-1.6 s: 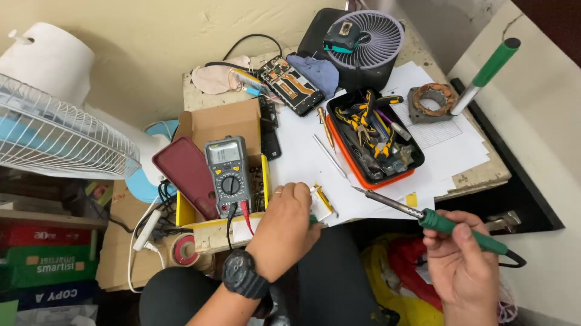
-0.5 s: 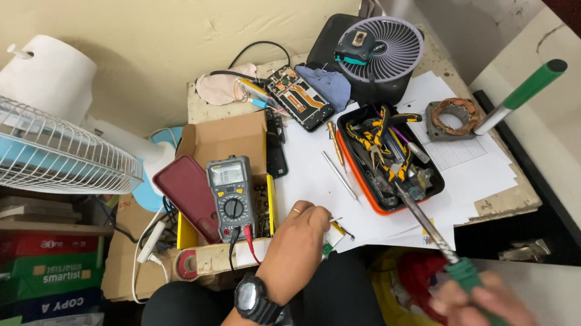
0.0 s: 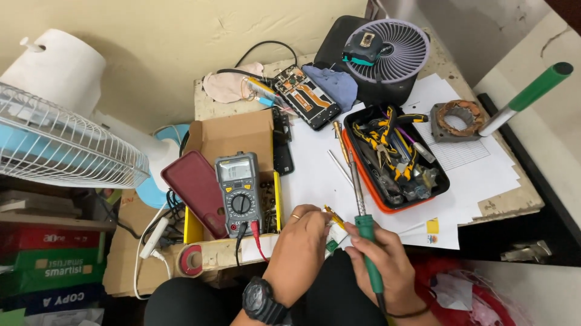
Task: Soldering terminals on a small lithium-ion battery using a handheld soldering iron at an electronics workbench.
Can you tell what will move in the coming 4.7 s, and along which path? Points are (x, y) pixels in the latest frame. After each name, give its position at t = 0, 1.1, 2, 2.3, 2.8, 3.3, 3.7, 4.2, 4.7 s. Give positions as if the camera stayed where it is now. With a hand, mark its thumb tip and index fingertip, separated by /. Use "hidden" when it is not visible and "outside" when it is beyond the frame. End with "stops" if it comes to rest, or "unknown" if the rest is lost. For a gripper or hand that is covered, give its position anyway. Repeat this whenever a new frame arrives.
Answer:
green-handled soldering iron: (365, 225) (361, 225) (361, 223) (360, 223) (360, 223) (359, 222) (360, 222) (361, 222) (388, 219)
thin metal tweezers: hidden (316, 179) (319, 178) (320, 178) (320, 178) (318, 180) (325, 192) (323, 196) (323, 197)
left hand: (321, 227)/(327, 223) (319, 181)/(323, 178) (323, 183)/(330, 184) (322, 184)/(330, 184) (323, 185)/(330, 183) (320, 187)/(330, 187) (326, 200)/(333, 206) stops
right hand: (351, 249)/(352, 240) (341, 245)/(349, 234) (342, 244)/(349, 234) (342, 244)/(348, 234) (340, 243)/(348, 234) (341, 244)/(347, 234) (341, 243)/(348, 234) (342, 244)/(348, 233) (388, 251)/(392, 228)

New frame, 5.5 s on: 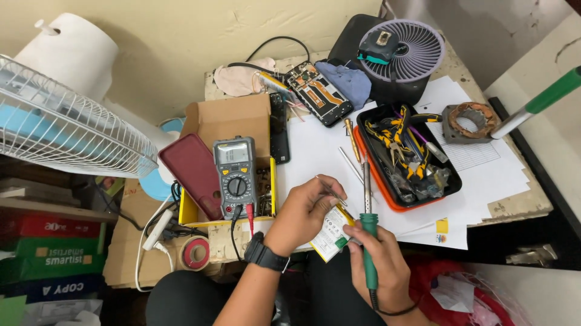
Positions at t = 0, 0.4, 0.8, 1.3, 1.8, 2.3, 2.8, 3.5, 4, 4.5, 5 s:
green-handled soldering iron: (369, 222) (372, 222) (377, 222) (421, 238) (444, 228) (428, 215) (424, 223) (422, 221) stops
thin metal tweezers: (332, 192) (340, 197) (336, 197) (337, 200) stops
left hand: (333, 198)/(341, 197) (341, 202)/(351, 203) (336, 201)/(345, 205) (333, 204)/(335, 211) (331, 208)/(343, 209) stops
right hand: (353, 243)/(351, 228) (356, 243)/(356, 230) (360, 242)/(360, 230) (419, 255)/(428, 234) (456, 224)/(450, 230) (438, 204)/(430, 213) (435, 217)/(427, 223) (432, 215)/(425, 221) (434, 214)/(426, 220) (433, 213)/(425, 219) (431, 209)/(426, 216)

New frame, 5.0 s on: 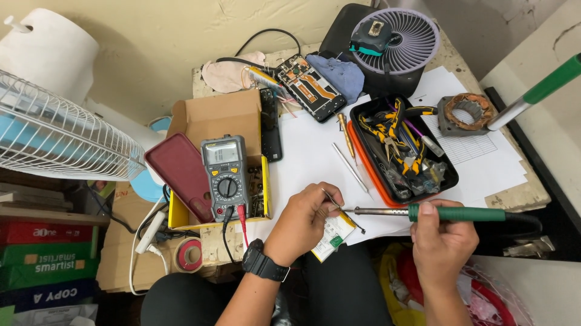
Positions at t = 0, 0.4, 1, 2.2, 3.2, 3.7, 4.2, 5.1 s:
green-handled soldering iron: (417, 213) (417, 214) (417, 214) (418, 213) (416, 214) (417, 214) (417, 215) (435, 219)
right hand: (427, 204)/(422, 211) (427, 206)/(422, 211) (429, 205)/(424, 212) (429, 206)/(424, 213) (428, 206)/(424, 212) (428, 206)/(421, 213) (427, 209)/(422, 213) (445, 217)/(444, 217)

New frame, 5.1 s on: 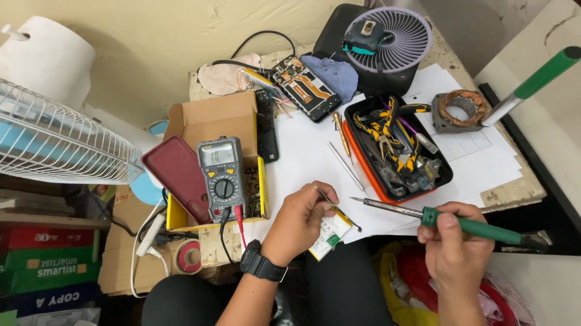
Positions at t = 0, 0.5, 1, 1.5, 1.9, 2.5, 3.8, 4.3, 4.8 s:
green-handled soldering iron: (431, 216) (415, 223) (412, 220) (411, 220) (410, 220) (410, 220) (410, 226) (416, 221) (412, 222)
right hand: (441, 214)/(440, 214) (422, 217)/(422, 217) (419, 216)/(418, 217) (418, 215)/(416, 216) (418, 214)/(416, 217) (418, 215)/(415, 217) (417, 227)/(415, 222) (430, 212)/(423, 217) (426, 212)/(419, 217)

